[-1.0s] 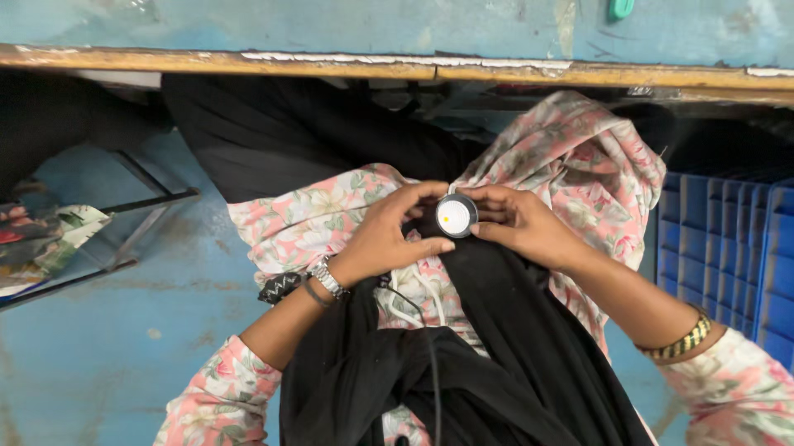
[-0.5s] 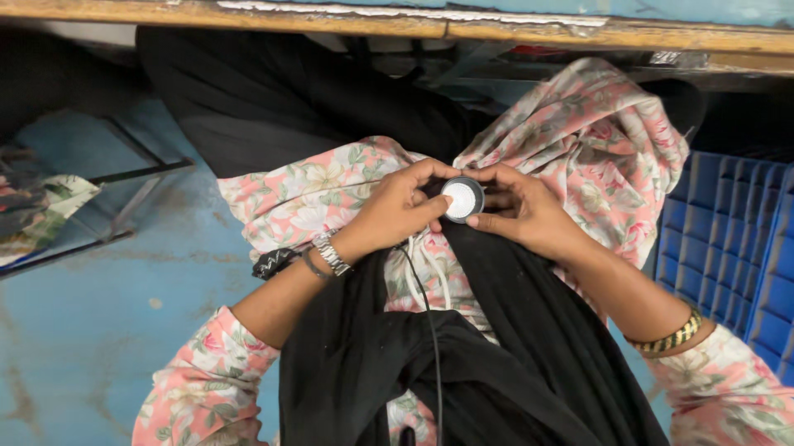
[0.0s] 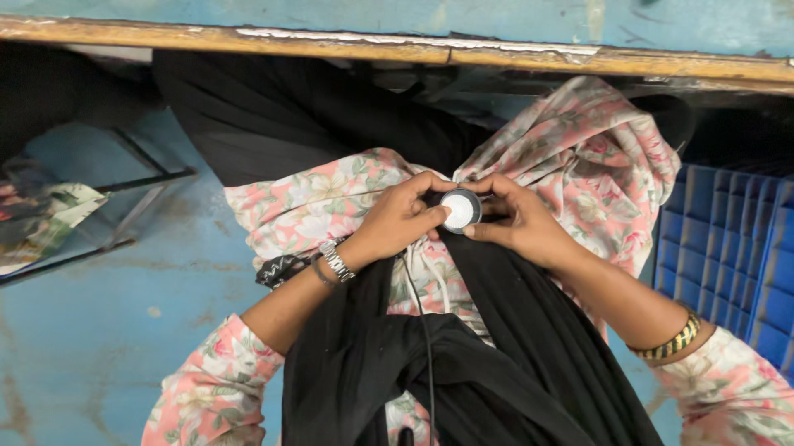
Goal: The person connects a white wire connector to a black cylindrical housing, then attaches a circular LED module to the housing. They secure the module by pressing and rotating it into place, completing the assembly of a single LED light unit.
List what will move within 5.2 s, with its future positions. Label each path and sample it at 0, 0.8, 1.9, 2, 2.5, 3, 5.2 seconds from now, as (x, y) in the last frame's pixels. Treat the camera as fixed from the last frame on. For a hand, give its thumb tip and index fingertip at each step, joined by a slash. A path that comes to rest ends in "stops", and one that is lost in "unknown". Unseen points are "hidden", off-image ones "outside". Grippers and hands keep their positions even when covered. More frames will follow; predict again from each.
black cylindrical housing with white LED module: (459, 211) (456, 208) (478, 198) (477, 200) (491, 188) (467, 195) hidden
left hand: (448, 214)/(456, 190) (450, 238)/(442, 216) (470, 230)/(455, 204) (467, 230)/(453, 203) (468, 211)/(464, 206) (454, 228)/(453, 209) unknown
right hand: (467, 234)/(465, 192) (467, 197)/(464, 191) (481, 177)/(480, 171) (483, 181)/(482, 173) (482, 163)/(485, 160) (468, 180)/(467, 175) (515, 148)/(501, 138)

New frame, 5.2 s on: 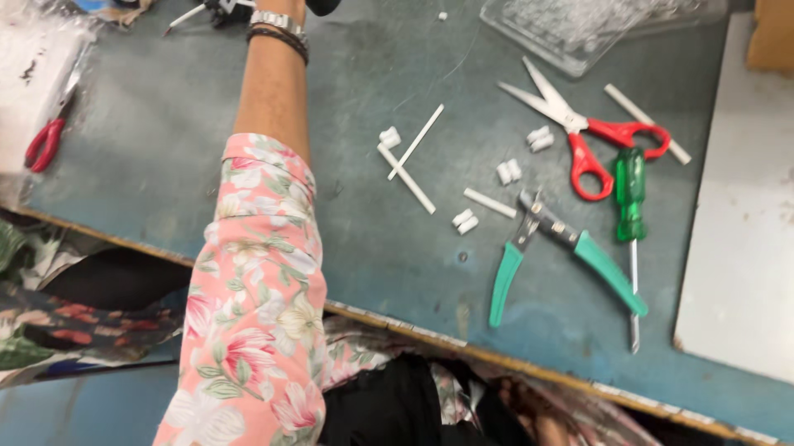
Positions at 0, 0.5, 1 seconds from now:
right hand: (525, 372)/(514, 358) (536, 355)/(524, 340) (541, 363)/(529, 346)

